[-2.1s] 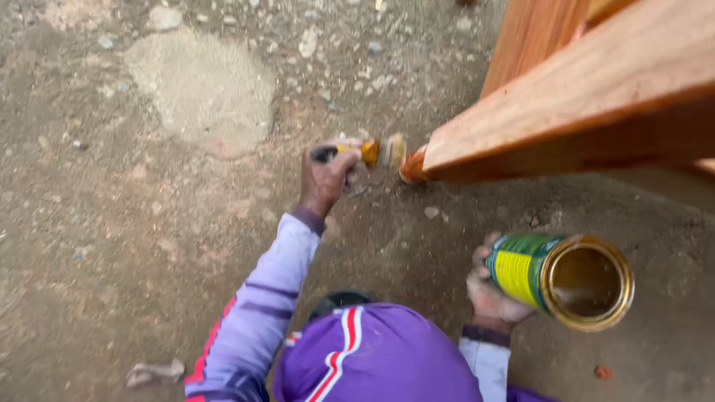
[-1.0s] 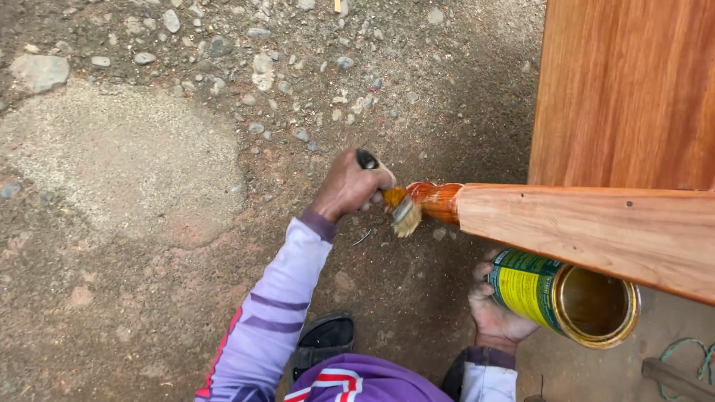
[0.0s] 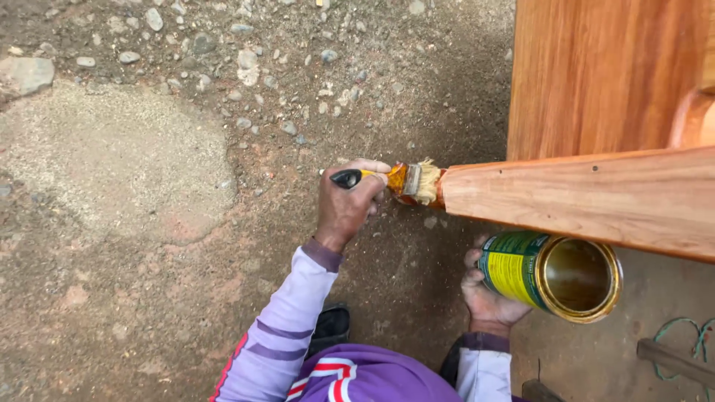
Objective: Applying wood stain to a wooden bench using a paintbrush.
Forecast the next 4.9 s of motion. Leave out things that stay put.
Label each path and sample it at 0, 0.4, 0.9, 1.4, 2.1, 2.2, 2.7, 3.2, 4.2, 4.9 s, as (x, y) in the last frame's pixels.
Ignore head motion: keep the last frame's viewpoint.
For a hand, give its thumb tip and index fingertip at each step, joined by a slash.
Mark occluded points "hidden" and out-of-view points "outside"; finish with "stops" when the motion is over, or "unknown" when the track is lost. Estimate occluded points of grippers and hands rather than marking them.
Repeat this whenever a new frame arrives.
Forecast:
yellow and black handled paintbrush: (391, 179) (402, 206) (390, 210) (366, 199) (376, 178) (378, 210) (379, 219) (356, 206) (394, 228) (380, 211)
open green and yellow can of wood stain: (552, 275) (552, 270) (551, 267) (562, 269) (572, 277) (575, 276) (579, 253) (532, 257) (542, 246) (541, 244)
left hand: (377, 180)/(387, 173) (381, 199)/(396, 193) (375, 211)/(385, 207) (354, 202)/(366, 194) (357, 174)/(374, 171) (361, 211)/(376, 204) (364, 237)/(375, 219) (345, 215)/(347, 203) (382, 254)/(389, 239) (375, 241)/(381, 234)
right hand: (547, 276)/(506, 234) (551, 273)/(510, 230) (550, 270)/(510, 230) (557, 279)/(514, 240) (562, 291)/(519, 245) (561, 288)/(521, 244) (569, 273)/(527, 228) (539, 269)/(498, 231) (535, 265)/(495, 220) (539, 261)/(497, 224)

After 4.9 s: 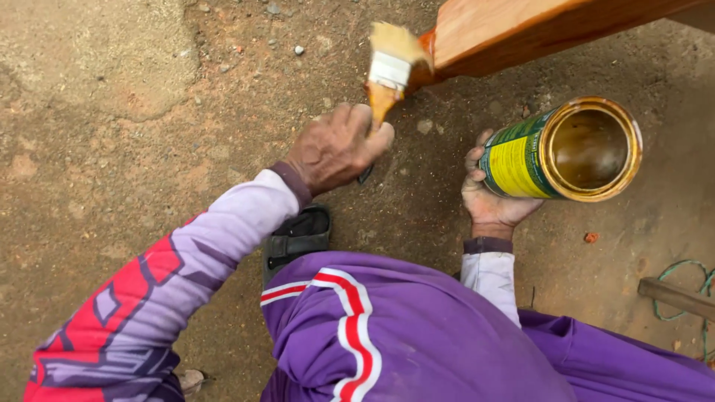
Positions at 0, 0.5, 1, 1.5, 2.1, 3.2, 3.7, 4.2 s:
yellow and black handled paintbrush: (381, 103) (398, 142) (364, 146) (375, 132) (360, 85) (373, 45) (371, 68) (367, 139)
open green and yellow can of wood stain: (562, 154) (553, 154) (553, 156) (550, 161) (554, 175) (562, 194) (565, 187) (571, 190)
left hand: (374, 139)/(381, 131) (390, 172)/(396, 162) (369, 168)/(376, 154) (354, 134)/(363, 123) (342, 69)/(354, 66) (362, 38)/(372, 44) (361, 56)/(372, 59) (356, 154)/(369, 144)
right hand: (558, 173)/(512, 136) (553, 176)/(512, 130) (550, 177)/(511, 133) (549, 181)/(508, 140) (551, 191)/(511, 156) (552, 204)/(512, 168) (554, 195)/(511, 160) (554, 208)/(519, 163)

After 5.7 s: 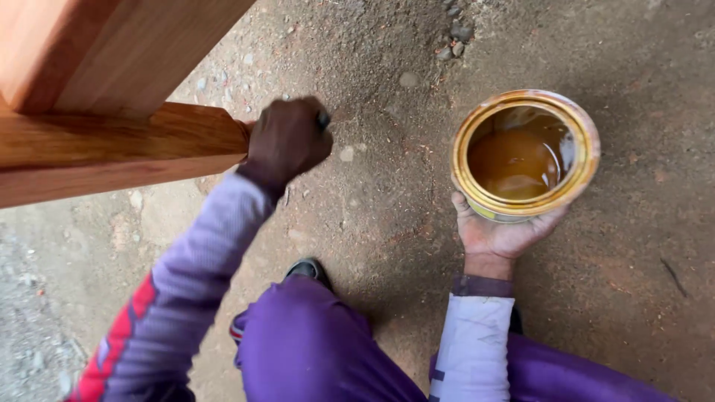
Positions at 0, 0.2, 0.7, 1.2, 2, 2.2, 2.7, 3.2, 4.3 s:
yellow and black handled paintbrush: (317, 121) (338, 102) (327, 89) (316, 108) (342, 81) (313, 101) (303, 81) (310, 128) (313, 125)
open green and yellow can of wood stain: (523, 160) (554, 153) (509, 162) (460, 152) (481, 163) (483, 167) (481, 170) (470, 167) (460, 169)
left hand: (320, 124)/(315, 125) (335, 114)/(324, 110) (330, 100)/(323, 102) (320, 104)/(308, 114) (343, 73)/(333, 77) (321, 93)/(312, 90) (299, 87)/(290, 67) (315, 113)/(308, 114) (321, 112)/(310, 115)
right hand: (574, 191)/(538, 133) (579, 188)/(514, 126) (561, 164)/(524, 124) (529, 146)/(489, 116) (546, 174)/(510, 135) (547, 180)/(517, 140) (542, 185)/(515, 143) (529, 179)/(505, 140) (524, 177)/(496, 139)

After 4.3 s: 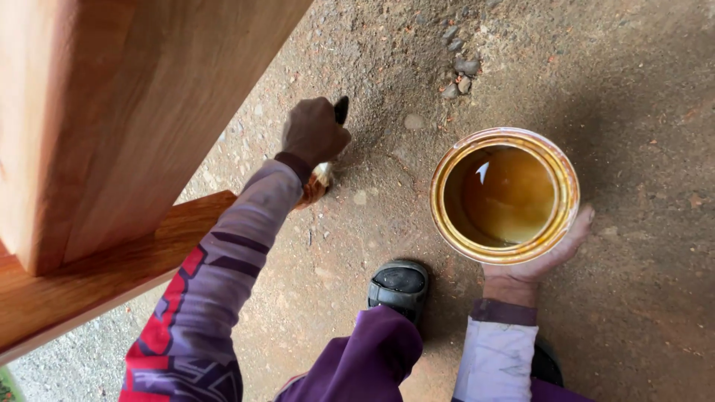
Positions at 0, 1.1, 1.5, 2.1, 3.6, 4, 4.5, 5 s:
yellow and black handled paintbrush: (331, 143) (342, 174) (343, 191) (334, 221) (344, 212) (363, 183) (339, 168) (302, 278)
open green and yellow can of wood stain: (505, 198) (520, 182) (528, 180) (556, 180) (568, 176) (581, 185) (627, 204) (646, 167)
left hand: (339, 128)/(327, 133) (347, 177)/(329, 178) (350, 187)/(343, 185) (343, 237)/(335, 227) (366, 223)/(351, 217) (375, 189)/(367, 188) (378, 160)/(364, 155) (314, 285)/(305, 272)
right hand: (592, 212)/(553, 158) (612, 202)/(578, 143) (622, 215)/(584, 147) (654, 233)/(619, 151) (677, 240)/(626, 152) (682, 258)/(637, 156) outside/(659, 176) (706, 215)/(576, 146)

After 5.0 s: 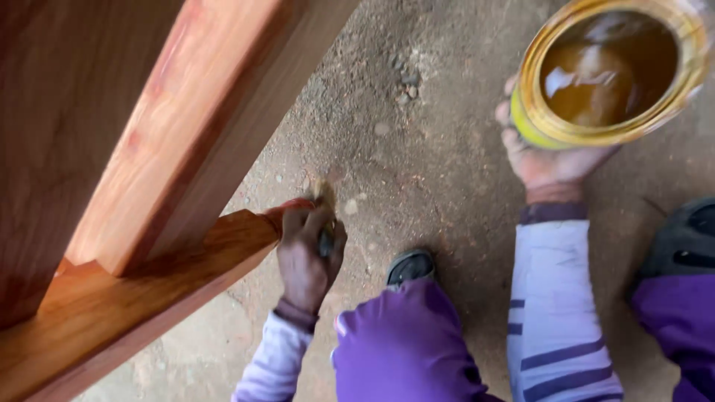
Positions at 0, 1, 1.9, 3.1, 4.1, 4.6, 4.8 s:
yellow and black handled paintbrush: (326, 217) (383, 223) (364, 189) (349, 203) (349, 201) (371, 185) (370, 192)
open green and yellow can of wood stain: (598, 78) (635, 66) (636, 57) (605, 73) (620, 60) (600, 83) (599, 87)
left hand: (338, 223)/(329, 210) (378, 233)/(372, 225) (366, 192)/(356, 186) (354, 207)/(343, 203) (356, 208)/(343, 204) (378, 194)/(367, 187) (380, 199)/(367, 193)
right hand: (645, 107)/(544, 73) (709, 44)/(617, 40) (665, 42)/(591, 42) (648, 48)/(571, 51) (698, 29)/(595, 36) (663, 57)/(593, 49) (666, 61)/(596, 50)

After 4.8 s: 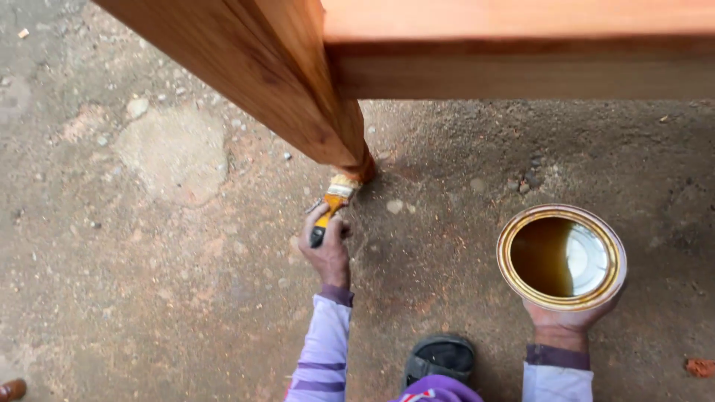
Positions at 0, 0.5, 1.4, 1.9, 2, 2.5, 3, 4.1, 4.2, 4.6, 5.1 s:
yellow and black handled paintbrush: (332, 205) (328, 218) (700, 364) (684, 269) (692, 271) (635, 267) (641, 262) (574, 278) (589, 278) (568, 277) (570, 227)
open green and yellow can of wood stain: (561, 259) (560, 246) (532, 235) (571, 247) (565, 248) (563, 248) (567, 247) (559, 237) (560, 237) (561, 235) (577, 232)
left hand: (336, 218)/(328, 205) (332, 236)/(324, 218) outside/(697, 358) (692, 316)/(679, 276) (703, 316)/(691, 275) (642, 291)/(629, 275) (644, 299)/(642, 266) (561, 305)/(551, 271) (569, 304)/(560, 271) (544, 307)/(537, 272) (573, 272)/(565, 245)
right hand: (615, 274)/(574, 231) (626, 254)/(577, 206) (611, 220)/(552, 197) (648, 231)/(576, 202) (645, 229)/(577, 204) (642, 232)/(579, 209) (652, 232)/(582, 205) (640, 230)/(579, 201) (641, 229)/(577, 202) (632, 226)/(575, 198) (639, 227)/(581, 198)

